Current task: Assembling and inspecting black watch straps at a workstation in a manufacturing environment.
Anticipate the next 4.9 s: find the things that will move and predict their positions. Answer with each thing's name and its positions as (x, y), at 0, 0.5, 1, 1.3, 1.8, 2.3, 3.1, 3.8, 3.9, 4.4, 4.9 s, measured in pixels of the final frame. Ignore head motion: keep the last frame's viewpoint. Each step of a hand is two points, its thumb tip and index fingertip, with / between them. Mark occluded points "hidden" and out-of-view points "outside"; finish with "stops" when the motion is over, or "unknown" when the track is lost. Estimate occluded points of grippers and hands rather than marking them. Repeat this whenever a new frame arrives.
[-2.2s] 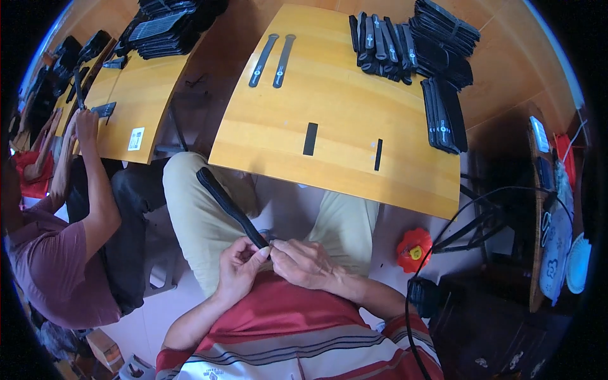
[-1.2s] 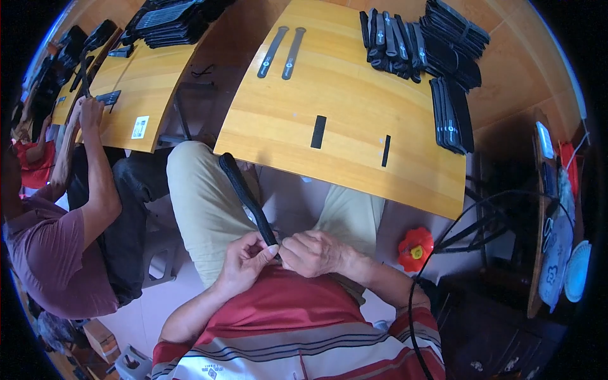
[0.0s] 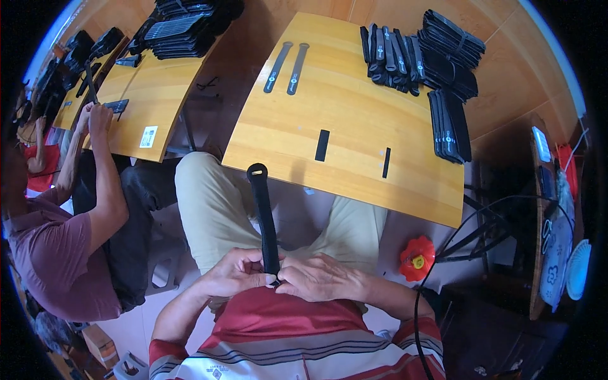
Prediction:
stack of black straps: (266, 221) (277, 222) (265, 237) (288, 251) (306, 225) (289, 232) (197, 193) (212, 187) (214, 188) (219, 191) (221, 190)
gray strap with logo: hidden hidden hidden (280, 286) (286, 270) (292, 253) (371, 105) (331, 62) (327, 65) (321, 68) (315, 68)
left hand: (274, 280)/(284, 265) (280, 283)/(284, 275) (273, 298)/(281, 286) (258, 297)/(266, 289) (274, 272)/(267, 265) (238, 272)/(233, 262) (199, 236)/(201, 245) (215, 224)/(214, 233) (217, 224)/(216, 233) (209, 226)/(222, 231) (222, 227)/(235, 218)
right hand: (282, 289)/(291, 278) (285, 289)/(291, 279) (285, 298)/(291, 293) (295, 290)/(303, 285) (283, 283)/(288, 277) (333, 264)/(322, 251) (384, 119)/(382, 116) (337, 77)/(339, 80) (333, 82)/(335, 84) (322, 87)/(324, 85) (318, 90)/(320, 86)

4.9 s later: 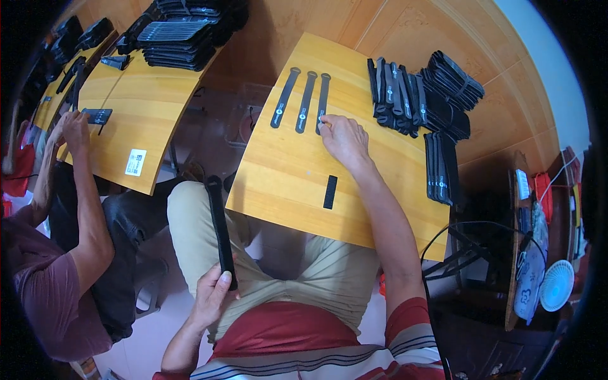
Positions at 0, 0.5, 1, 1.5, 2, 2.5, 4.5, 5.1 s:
stack of black straps: (222, 232) (228, 227) (246, 227) (260, 253) (270, 257) (246, 251) (283, 262) (280, 258)
left hand: (227, 273)/(236, 260) (247, 274)/(250, 253) (268, 281)/(272, 269) (278, 299)/(278, 288) (279, 299)/(275, 290) (283, 294)/(279, 285) (283, 313)/(287, 306) (279, 314)/(283, 306)
right hand: (324, 127)/(324, 121) (287, 214)/(286, 196) (278, 286)/(278, 269) (287, 298)/(284, 287) (288, 299)/(288, 294) (291, 296)/(292, 290) (298, 310)/(298, 308) (291, 313)/(298, 310)

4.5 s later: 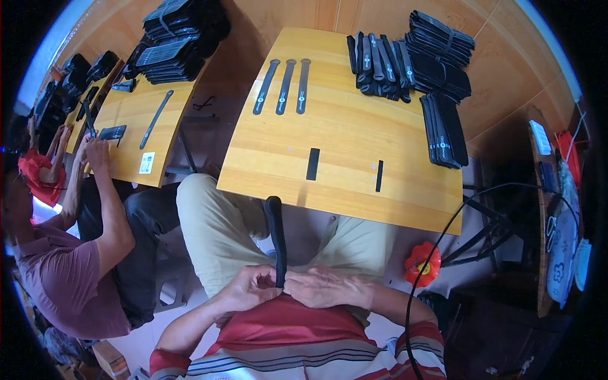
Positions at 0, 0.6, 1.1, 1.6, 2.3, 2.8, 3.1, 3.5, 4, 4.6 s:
stack of black straps: (278, 240) (272, 235) (289, 230) (307, 269) (222, 254) (222, 238) (224, 230) (223, 226) (228, 224) (230, 223)
gray strap with logo: hidden hidden hidden hidden (465, 160) (372, 105) (342, 74) (337, 75) (330, 83) (335, 82)
left hand: (279, 292)/(284, 285) (274, 293)/(278, 284) (276, 290)/(277, 285) (262, 308)/(265, 301) (210, 295)/(208, 293) (226, 286)/(224, 283) (230, 278)/(229, 274) (231, 273)/(229, 271) (234, 271)/(232, 268) (236, 270)/(234, 268)
right hand: (294, 290)/(295, 287) (284, 291)/(290, 287) (283, 299)/(291, 290) (300, 304)/(309, 299) (457, 189)/(459, 184) (390, 130)/(389, 119) (362, 89)/(361, 81) (345, 86)/(348, 81) (346, 103)/(347, 100) (349, 105)/(352, 106)

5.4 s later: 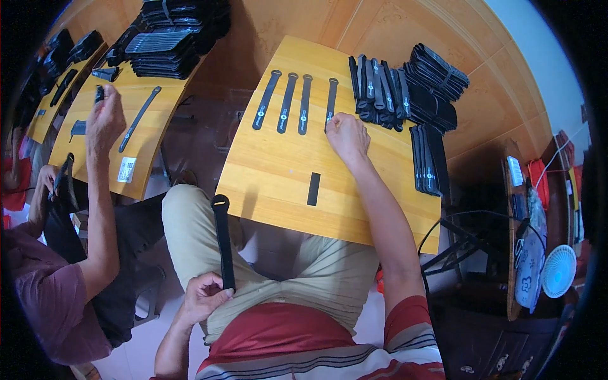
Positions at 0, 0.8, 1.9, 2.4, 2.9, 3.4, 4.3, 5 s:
stack of black straps: (224, 241) (242, 229) (254, 244) (249, 246) (242, 248) (242, 250) (247, 246) (250, 240)
left hand: (231, 293)/(228, 289) (248, 289)/(245, 282) (261, 302)/(258, 297) (264, 301)/(259, 297) (265, 301)/(258, 297) (270, 301)/(262, 296) (273, 298)/(265, 294) (270, 294)/(262, 292)
right hand: (333, 123)/(334, 124) (265, 281)/(265, 272) (275, 307)/(275, 301) (274, 304)/(278, 301) (275, 302)/(278, 300) (279, 301)/(283, 298) (282, 300)/(285, 298) (278, 297)/(282, 293)

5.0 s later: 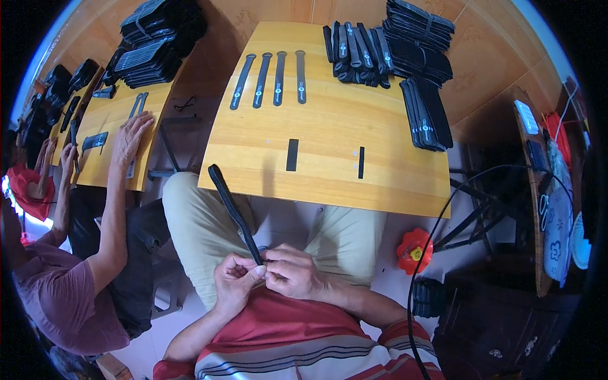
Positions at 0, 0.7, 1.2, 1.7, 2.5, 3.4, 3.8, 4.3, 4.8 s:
stack of black straps: (236, 214) (250, 222) (242, 221) (236, 216) (281, 227) (292, 249) (282, 233) (271, 285) (165, 224)
gray strap with logo: hidden hidden hidden hidden hidden hidden hidden (310, 283) (445, 164)
left hand: (260, 268)/(252, 266) (267, 276)/(262, 273) (265, 274)/(260, 272) (261, 270)/(256, 268) (264, 282)/(265, 280) (261, 295)/(260, 288) (261, 290)/(259, 285) (198, 313)/(197, 310) (144, 277)/(148, 274)
right hand: (267, 270)/(268, 265) (275, 282)/(273, 268) (278, 279)/(274, 269) (270, 275)/(270, 266) (276, 283)/(281, 279) (272, 301)/(285, 299) (277, 289)/(269, 282) (351, 275)/(339, 269) (453, 180)/(453, 167)

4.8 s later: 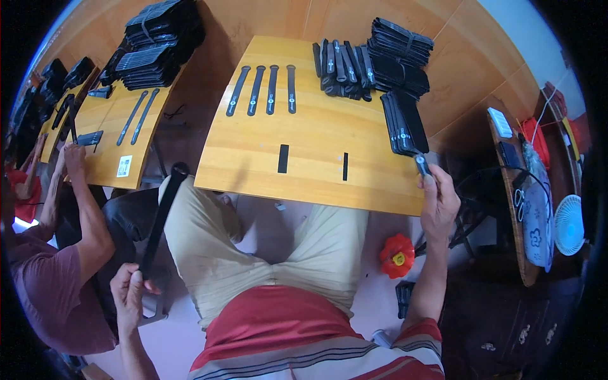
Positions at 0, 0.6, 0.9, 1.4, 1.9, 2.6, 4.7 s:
stack of black straps: (160, 220) (190, 216) (193, 215) (203, 213) (214, 217) (218, 218) (223, 218)
gray strap with logo: (421, 163) (351, 113) (360, 123) (369, 136) (354, 135) (327, 109) (307, 89)
left hand: (137, 273)/(141, 271) (165, 268)/(173, 271) (169, 263)/(178, 269) (177, 259)/(185, 266) (186, 261)/(193, 268) (190, 262)/(197, 269) (232, 287)/(228, 281)
right hand: (428, 177)/(429, 166) (369, 128)/(367, 119) (374, 139)/(372, 131) (393, 165)/(391, 159) (379, 165)/(378, 162) (355, 135)/(353, 132) (244, 286)/(236, 275)

